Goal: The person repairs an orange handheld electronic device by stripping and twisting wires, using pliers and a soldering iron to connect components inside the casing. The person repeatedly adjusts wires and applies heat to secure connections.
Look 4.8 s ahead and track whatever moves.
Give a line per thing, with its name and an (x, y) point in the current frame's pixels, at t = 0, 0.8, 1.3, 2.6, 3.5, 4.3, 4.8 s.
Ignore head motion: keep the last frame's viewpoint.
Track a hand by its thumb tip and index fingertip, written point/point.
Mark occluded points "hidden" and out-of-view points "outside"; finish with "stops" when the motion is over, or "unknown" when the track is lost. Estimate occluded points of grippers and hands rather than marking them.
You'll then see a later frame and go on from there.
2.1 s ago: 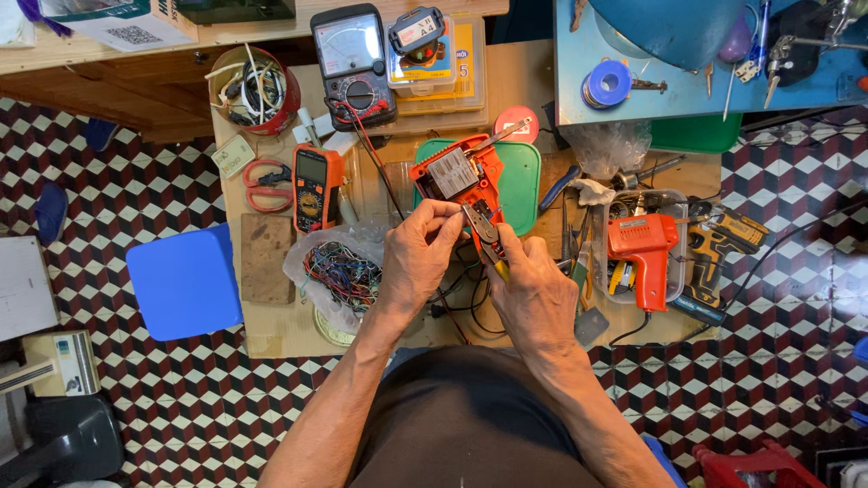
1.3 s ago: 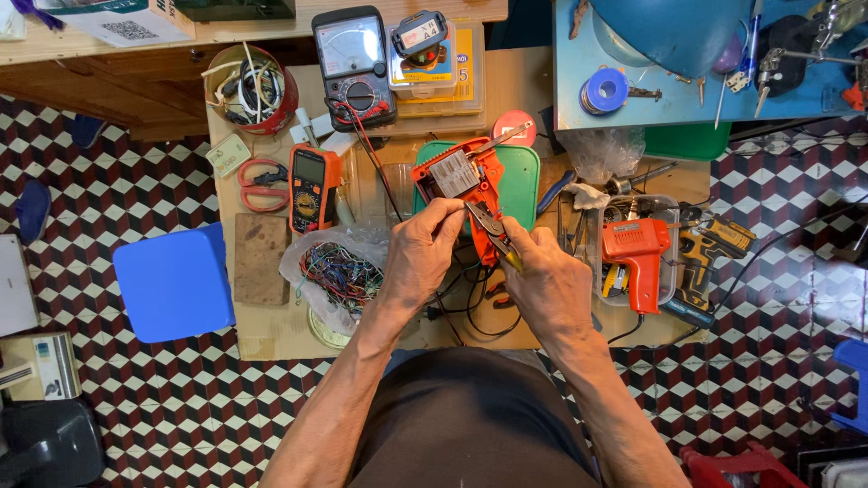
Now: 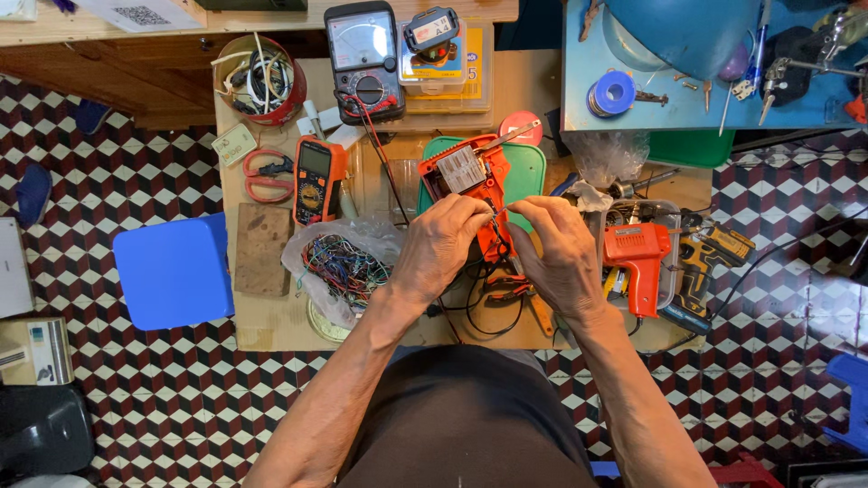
orange soldering gun: (639, 255) (639, 255) (639, 255) (750, 294) (809, 177) outside outside
short thin wire: (498, 213) (494, 215) (496, 214) (495, 205) (646, 97) hidden hidden
left hand: (486, 215)/(483, 210) (487, 218)/(484, 210) (487, 215)/(481, 208) (497, 219)/(482, 190) (647, 91)/(644, 94) (652, 83)/(642, 75) (650, 81)/(637, 75)
right hand: (510, 225)/(516, 200) (501, 221)/(504, 215) (505, 210)/(503, 214) (683, 276)/(688, 254) (752, 188)/(739, 172) outside outside

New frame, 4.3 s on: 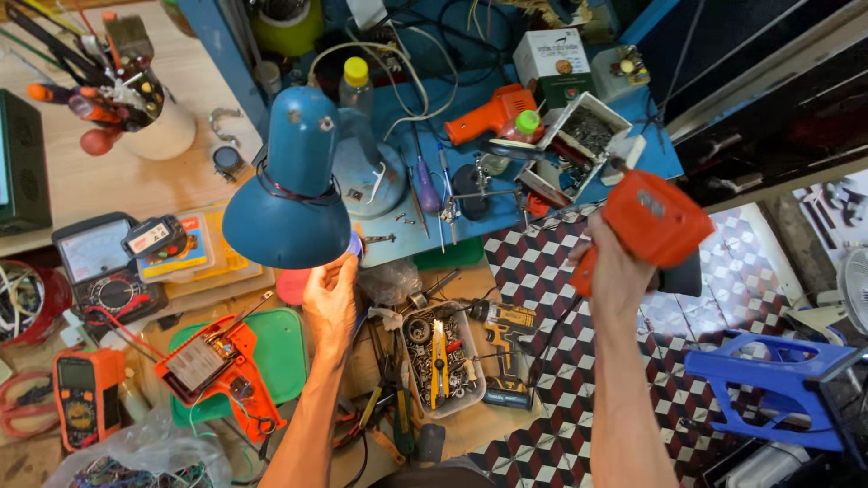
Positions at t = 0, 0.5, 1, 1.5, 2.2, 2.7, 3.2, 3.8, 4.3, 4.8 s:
orange soldering gun: (648, 222) (647, 150) (653, 162) (660, 177) (449, 275) (417, 274) (417, 273) (418, 274) (424, 276) (432, 331)
short thin wire: hidden hidden hidden hidden (346, 257) (342, 259) (339, 260) (338, 262) (338, 258) (185, 434)
left hand: (351, 260)/(348, 254) (353, 258)/(349, 254) (352, 256)/(348, 250) (350, 252)/(346, 246) (343, 262)/(345, 261) (338, 265)/(341, 264) (337, 266)/(340, 264) (336, 266)/(339, 266) (335, 266)/(336, 259) (187, 455)/(175, 437)
right hand: (595, 220)/(607, 215) (602, 164)/(608, 171) (605, 173)/(609, 172) (611, 183)/(620, 178) (408, 301)/(411, 293) (379, 304)/(383, 300) (378, 303)/(385, 298) (379, 305)/(386, 300) (384, 305)/(386, 296) (383, 369)/(380, 346)

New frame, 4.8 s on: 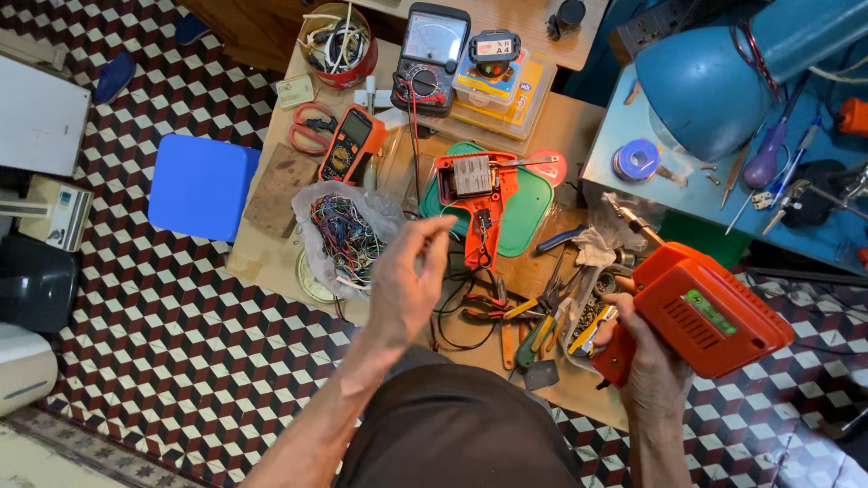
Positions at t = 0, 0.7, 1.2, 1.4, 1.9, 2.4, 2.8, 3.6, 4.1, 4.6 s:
orange soldering gun: (698, 312) (642, 329) (623, 311) (613, 300) (602, 291) stops
short thin wire: (454, 220) (470, 221) (532, 194) stops
left hand: (446, 236)/(447, 216) (459, 231)/(464, 217) (527, 194)/(524, 181) (531, 190)/(530, 184) (532, 189)/(526, 186) stops
right hand: (623, 304)/(626, 281) (575, 318)/(584, 298) (558, 304)/(571, 286) (552, 291)/(560, 279) (543, 285)/(550, 275) stops

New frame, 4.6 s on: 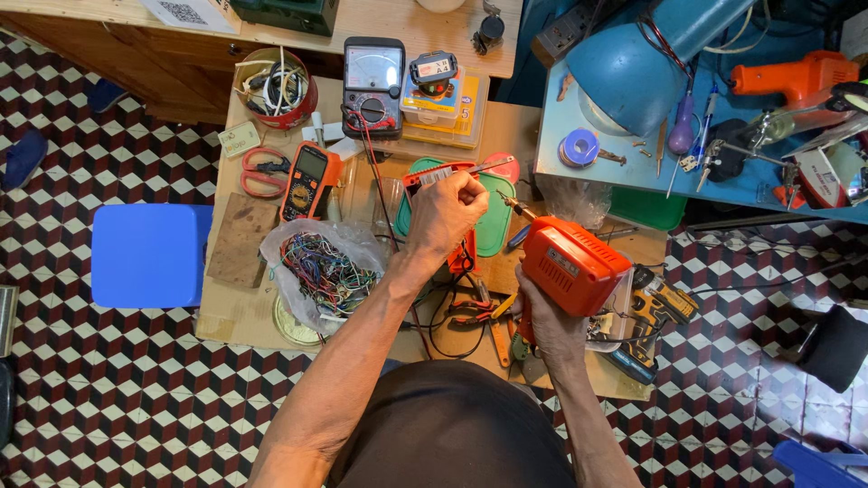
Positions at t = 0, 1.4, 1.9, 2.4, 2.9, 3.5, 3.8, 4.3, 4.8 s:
orange soldering gun: (572, 268) (612, 292) (607, 304) (607, 309) (586, 330) (531, 280) (536, 279) (629, 295) (609, 283)
short thin wire: (491, 191) (451, 191) (438, 201) (436, 241) (448, 291) (416, 298) (428, 305) (433, 312) (451, 279)
left hand: (486, 194)/(481, 194) (446, 196)/(443, 183) (434, 207)/(433, 197) (432, 245)/(429, 241) (443, 296)/(442, 294) (412, 304)/(411, 295) (425, 312)/(423, 301) (432, 318)/(430, 306) (446, 286)/(446, 279)
right hand: (520, 277)/(522, 269) (558, 295)/(563, 273) (550, 307)/(558, 289) (554, 314)/(560, 307) (571, 336)/(590, 325) (539, 308)/(560, 288) (541, 306)/(570, 287) (620, 327)/(656, 318) (594, 306)/(612, 296)

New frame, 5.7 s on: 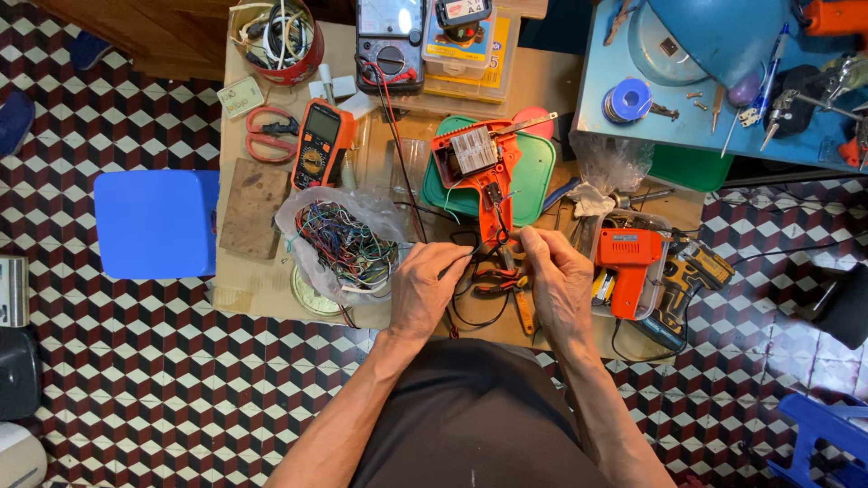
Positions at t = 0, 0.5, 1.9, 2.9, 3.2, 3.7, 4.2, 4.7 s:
short thin wire: (476, 251) (504, 262) (518, 234) (499, 232) stops
left hand: (466, 261)/(465, 249) (486, 284)/(487, 270) (464, 252)/(463, 251) (487, 232)/(485, 235) (484, 228)/(481, 237) (491, 230)/(491, 238) (491, 231)/(493, 232) (488, 231)/(488, 230)
right hand: (527, 232)/(514, 238) (526, 248)/(515, 240) (530, 242)/(526, 232) (506, 238)/(510, 230) (502, 238)/(508, 229) (503, 231)/(509, 226) stops

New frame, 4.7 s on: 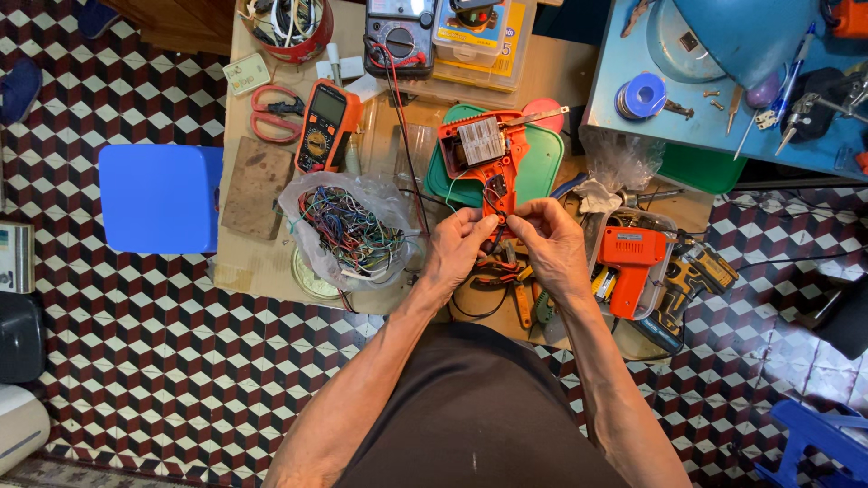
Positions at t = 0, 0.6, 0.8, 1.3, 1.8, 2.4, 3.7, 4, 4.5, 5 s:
left hand: (492, 218)/(492, 218) (495, 221)/(492, 217) (496, 218)/(493, 218) (497, 221)/(489, 218) (495, 218)/(487, 214) (491, 214)/(489, 217) (487, 199)/(491, 226) stops
right hand: (512, 218)/(516, 213) (515, 220)/(520, 215) (514, 220)/(520, 216) (510, 186)/(510, 162) (495, 188)/(500, 179) (499, 200)/(511, 201) (517, 204)/(520, 188) (516, 205)/(514, 190) (508, 191)/(516, 199) (504, 196)/(519, 183)

